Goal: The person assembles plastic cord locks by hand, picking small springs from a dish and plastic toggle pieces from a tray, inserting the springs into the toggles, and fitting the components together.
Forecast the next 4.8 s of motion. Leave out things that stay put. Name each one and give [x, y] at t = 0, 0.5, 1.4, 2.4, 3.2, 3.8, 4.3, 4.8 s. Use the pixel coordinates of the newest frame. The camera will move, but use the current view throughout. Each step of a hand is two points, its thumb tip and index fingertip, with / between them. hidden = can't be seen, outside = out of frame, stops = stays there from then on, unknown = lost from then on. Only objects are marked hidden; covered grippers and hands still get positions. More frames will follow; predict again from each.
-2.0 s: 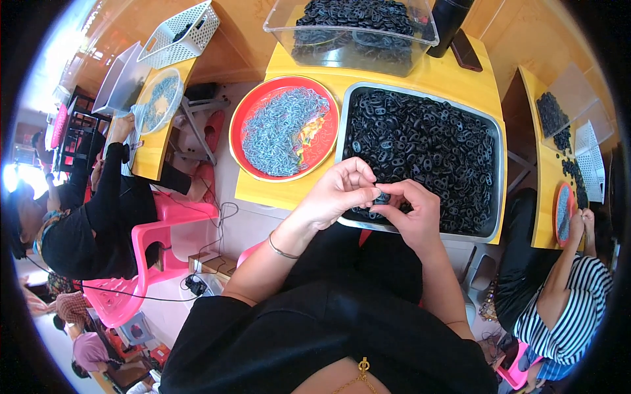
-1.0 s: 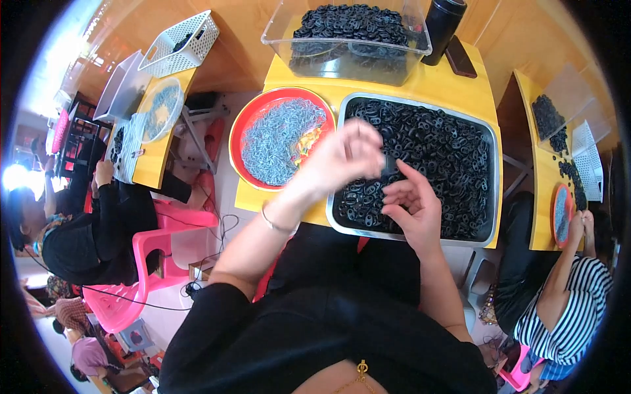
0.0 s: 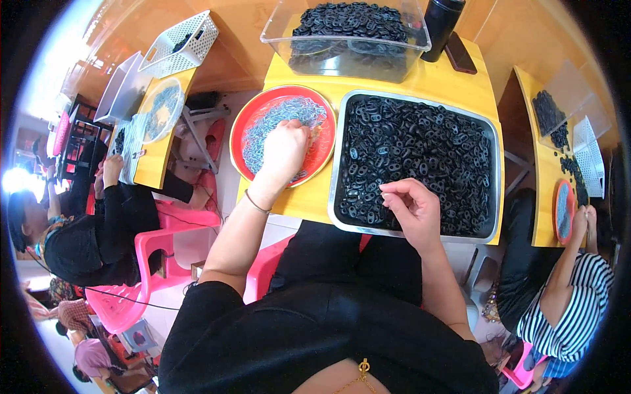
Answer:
small metal spring: hidden hidden [364, 182] [376, 185] stops
black plastic toggle plunger: hidden hidden [369, 187] [381, 184] stops
left hand: [309, 138]/[307, 137] [317, 137]/[313, 135] [360, 181]/[361, 165] [370, 185]/[368, 166] [374, 187]/[371, 163] [377, 188]/[378, 179] stops

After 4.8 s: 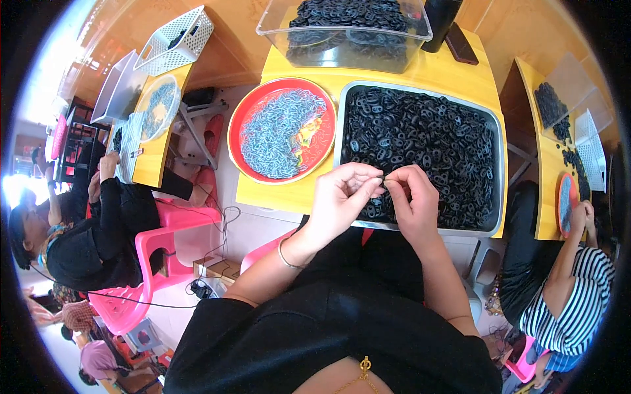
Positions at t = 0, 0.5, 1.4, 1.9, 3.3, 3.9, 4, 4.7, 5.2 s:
small metal spring: [383, 178] [382, 178] [386, 180] hidden [386, 177] [387, 177] [386, 177] [391, 180] [393, 170]
black plastic toggle plunger: [384, 181] [384, 179] [389, 181] [392, 180] [388, 178] [390, 179] [389, 178] [392, 180] [396, 172]
right hand: [393, 179]/[396, 176] [394, 182]/[396, 175] [400, 180]/[403, 176] [394, 182]/[400, 182] [400, 177]/[399, 176] [400, 179]/[400, 173] [400, 179]/[401, 173] [401, 177]/[408, 160] [409, 174]/[408, 166]

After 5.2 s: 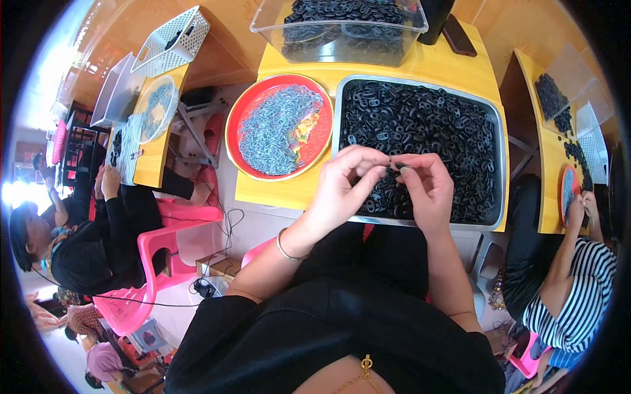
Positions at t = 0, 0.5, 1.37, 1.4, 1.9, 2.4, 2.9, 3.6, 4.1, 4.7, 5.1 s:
black plastic cord lock housing: hidden hidden [380, 170] [380, 169] [381, 173] [384, 173] [385, 177] [382, 185] [383, 196] [383, 191] [372, 155]
left hand: [383, 168]/[385, 158] [370, 179]/[373, 173] [374, 170]/[376, 157] stops
right hand: [408, 168]/[406, 159] [416, 161]/[412, 151] [398, 174]/[396, 161] [398, 174]/[396, 162] [397, 178]/[396, 166] [395, 179]/[399, 168] [394, 181]/[398, 171] [389, 194]/[389, 166] [382, 205]/[384, 183] [383, 202]/[383, 178] [409, 175]/[415, 170]

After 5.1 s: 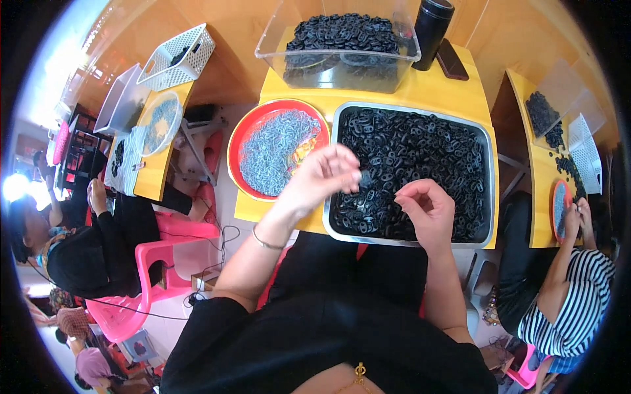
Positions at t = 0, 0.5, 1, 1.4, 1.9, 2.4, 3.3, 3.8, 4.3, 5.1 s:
small metal spring: hidden hidden hidden hidden [329, 166] [367, 190] [374, 197] [374, 197] hidden hidden
left hand: [362, 168]/[358, 159] [321, 104]/[319, 95] [300, 158]/[302, 152] [302, 151]/[300, 149] [329, 168]/[328, 162] [366, 190]/[369, 183] [370, 198]/[370, 179] [371, 197]/[370, 175] [368, 195]/[370, 192] [358, 196]/[360, 183]
right hand: [400, 196]/[405, 192] [397, 195]/[397, 192] [402, 191]/[391, 190] [387, 199]/[389, 195] [381, 215]/[376, 203] [380, 205]/[380, 201] [384, 199]/[386, 192] [384, 198]/[384, 190] [385, 196]/[384, 188] [397, 190]/[394, 182]

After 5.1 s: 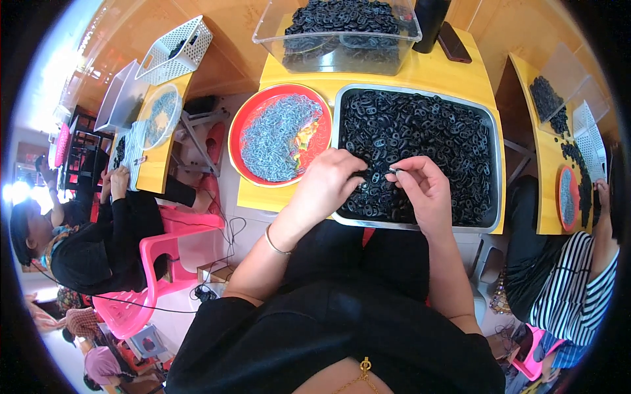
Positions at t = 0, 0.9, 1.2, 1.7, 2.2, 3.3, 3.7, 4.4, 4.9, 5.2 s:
black plastic cord lock housing: hidden [371, 182] [369, 177] [372, 173] [379, 180] [380, 182] [380, 195] stops
left hand: [363, 179]/[364, 167] [370, 186]/[367, 181] [367, 182]/[361, 175] [367, 175]/[366, 162] [375, 185]/[372, 169] [374, 186]/[375, 177] [372, 187]/[366, 175] stops
right hand: [402, 172]/[400, 164] [401, 175]/[394, 163] [397, 178]/[392, 162] [392, 182]/[391, 169] [389, 183]/[391, 174] [384, 190]/[387, 173] [379, 204]/[380, 180] [377, 198]/[379, 174] stops

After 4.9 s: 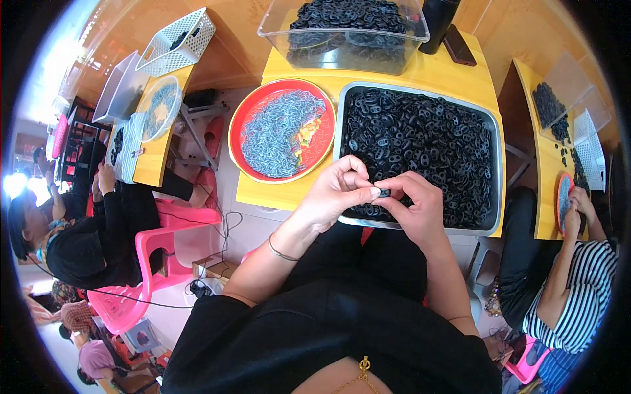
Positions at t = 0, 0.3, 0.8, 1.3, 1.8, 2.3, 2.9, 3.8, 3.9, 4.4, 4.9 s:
black plastic cord lock housing: [384, 193] [382, 191] [386, 190] [385, 104] hidden hidden hidden hidden hidden hidden hidden
small metal spring: hidden hidden hidden hidden hidden hidden hidden [338, 154] [351, 163] [377, 178] [381, 182]
left hand: [376, 185]/[368, 172] [375, 183]/[366, 171] [378, 183]/[371, 170] [379, 99]/[372, 93] [330, 94]/[322, 98] [316, 128]/[313, 124] [316, 123]/[316, 122] [336, 153]/[334, 147] [348, 166]/[350, 155] [375, 180]/[377, 170] [377, 181]/[370, 143]
right hand: [380, 200]/[384, 180] [379, 198]/[384, 178] [383, 197]/[385, 177] [400, 181]/[407, 155] [396, 185]/[401, 182] [400, 181]/[399, 184] [396, 184]/[399, 184] [385, 195]/[382, 187] [386, 194]/[383, 187] [395, 182]/[393, 174] [392, 185]/[391, 166]

